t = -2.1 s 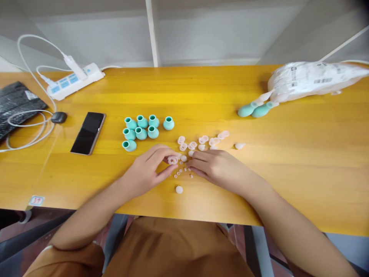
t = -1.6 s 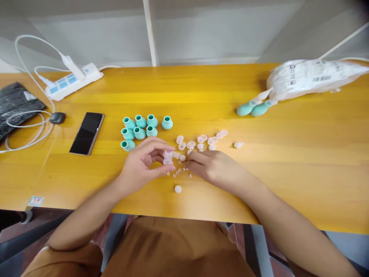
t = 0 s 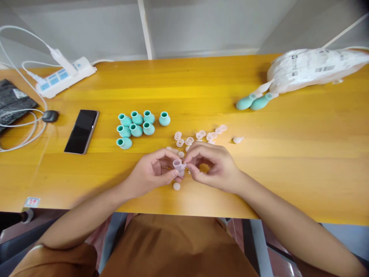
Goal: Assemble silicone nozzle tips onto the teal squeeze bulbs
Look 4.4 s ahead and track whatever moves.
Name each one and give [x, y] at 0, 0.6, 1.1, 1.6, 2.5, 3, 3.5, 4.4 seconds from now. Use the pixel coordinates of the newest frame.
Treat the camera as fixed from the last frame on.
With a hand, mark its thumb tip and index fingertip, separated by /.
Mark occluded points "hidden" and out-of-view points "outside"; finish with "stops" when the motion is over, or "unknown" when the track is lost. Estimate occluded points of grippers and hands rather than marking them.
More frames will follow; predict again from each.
clear plastic connector tube: [179, 167] [177, 162] [174, 159] [175, 164] [175, 165] [174, 164] [177, 167] [180, 171]
tiny silicone valve: [185, 165] [183, 161] hidden hidden hidden [176, 163] [180, 165] [186, 169]
left hand: [181, 173]/[180, 166] [179, 169]/[177, 160] [177, 166]/[174, 158] [179, 171]/[177, 163] [179, 172]/[178, 163] [176, 169]/[175, 161] [179, 173]/[180, 165] [183, 178]/[181, 169]
right hand: [187, 166]/[187, 167] [187, 161]/[183, 162] [187, 166]/[176, 154] [186, 168]/[178, 161] [186, 172]/[179, 165] [186, 172]/[180, 161] [187, 172]/[180, 165] [185, 172]/[189, 173]

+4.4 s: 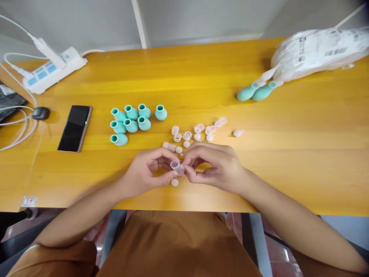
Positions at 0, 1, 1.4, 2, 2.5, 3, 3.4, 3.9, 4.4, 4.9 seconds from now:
clear plastic connector tube: [177, 168] [174, 165] [173, 165] [174, 165] [173, 165] [174, 163] [174, 164] [175, 163] [172, 161] [172, 162]
tiny silicone valve: [183, 165] [191, 152] [190, 156] [186, 160] [182, 162] [180, 160] [180, 162] [180, 163] hidden hidden
left hand: [180, 175]/[178, 166] [177, 172]/[175, 165] [177, 171]/[175, 166] [176, 173]/[176, 165] [177, 172]/[175, 163] [178, 169]/[175, 161] [176, 171]/[176, 161] [177, 171]/[178, 161] [174, 166]/[177, 157] [173, 166]/[176, 157]
right hand: [182, 169]/[185, 170] [190, 158]/[190, 149] [192, 160]/[189, 154] [185, 166]/[187, 158] [181, 169]/[182, 162] [181, 165]/[180, 160] [180, 169]/[183, 164] [179, 172]/[181, 164] [181, 172]/[174, 159] [183, 173]/[177, 165]

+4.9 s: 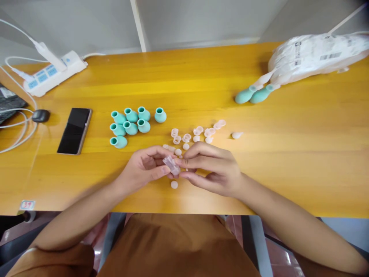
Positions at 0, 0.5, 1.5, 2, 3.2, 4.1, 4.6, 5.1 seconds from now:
clear plastic connector tube: [171, 165] [162, 158] [165, 161] [165, 160] [166, 162] [167, 165] [167, 164] [167, 168]
translucent silicone nozzle tip: [174, 185] [174, 185] [188, 155] [178, 160] [177, 162] [178, 165] [181, 165] [182, 168]
left hand: [173, 169]/[175, 160] [164, 162]/[167, 151] [168, 166]/[173, 158] [171, 166]/[171, 158] [171, 167]/[175, 163] [173, 171]/[173, 165] [174, 169]/[173, 159] [160, 179]/[163, 166]
right hand: [182, 176]/[176, 167] [191, 169]/[185, 175] [191, 158]/[188, 154] [184, 163]/[182, 161] [186, 167]/[183, 169] [184, 169]/[183, 171] [181, 170]/[173, 165] [176, 173]/[181, 171]

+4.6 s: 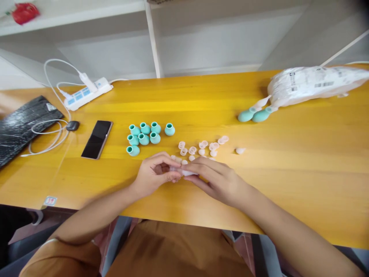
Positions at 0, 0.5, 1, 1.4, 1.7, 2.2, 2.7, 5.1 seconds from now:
clear plastic connector tube: [176, 171] [177, 175] [187, 167] [188, 166] [186, 168] [182, 168] [181, 165] [304, 110]
translucent silicone nozzle tip: [188, 173] [189, 175] [200, 168] [196, 163] [193, 167] [194, 167] [191, 167] [312, 104]
teal squeeze bulb: [133, 151] [133, 151] [133, 150] [162, 173] [166, 170] [165, 163] [166, 165] [285, 118]
left hand: [182, 176]/[181, 167] [171, 182]/[173, 172] [132, 151]/[131, 148] [163, 178]/[157, 167] [175, 175]/[175, 169] [175, 170]/[173, 159] [180, 173]/[174, 162] [173, 170]/[181, 164]
right hand: [188, 178]/[181, 172] [183, 180]/[188, 178] [194, 172]/[198, 169] [196, 167]/[195, 163] [193, 170]/[193, 168] [190, 172]/[182, 166] [192, 169]/[181, 163] [293, 112]/[296, 112]

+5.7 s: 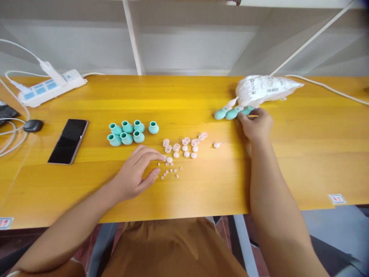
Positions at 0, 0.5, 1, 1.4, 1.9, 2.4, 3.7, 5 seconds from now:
translucent silicone nozzle tip: [170, 160] [170, 160] [170, 160] [170, 160] [169, 160] [174, 157] [168, 164] [166, 170]
left hand: [158, 168]/[165, 161] [156, 166]/[164, 160] [155, 161]/[161, 159] [157, 161]/[165, 157] [160, 166]/[161, 166] [159, 166]/[162, 166] [163, 168]/[163, 165] [167, 176]/[161, 172]
right hand: [240, 114]/[247, 116] [243, 123]/[248, 115] [253, 116]/[244, 117] [188, 158]/[195, 166] [174, 160]/[174, 160] [180, 159]/[179, 160] [174, 167]/[178, 164] [171, 175]/[177, 174]

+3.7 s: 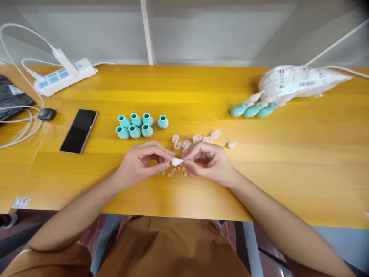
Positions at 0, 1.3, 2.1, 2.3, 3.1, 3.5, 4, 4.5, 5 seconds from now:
translucent silicone nozzle tip: [177, 162] [174, 168] [173, 174] [173, 173] [173, 173] [173, 173] [172, 178] [173, 176] [187, 154]
left hand: [171, 165]/[171, 162] [175, 174]/[169, 169] [175, 183]/[174, 177] [176, 185]/[174, 175] [174, 180]/[174, 172] [174, 178]/[173, 176] [176, 184]/[173, 176] [175, 179]/[172, 174] [153, 149]/[155, 148]
right hand: [184, 165]/[187, 162] [180, 173]/[186, 172] [176, 181]/[181, 177] [176, 181]/[173, 171] [176, 178]/[176, 173] [177, 177]/[181, 175] [177, 181]/[178, 180] [178, 179]/[179, 175] [189, 156]/[189, 156]

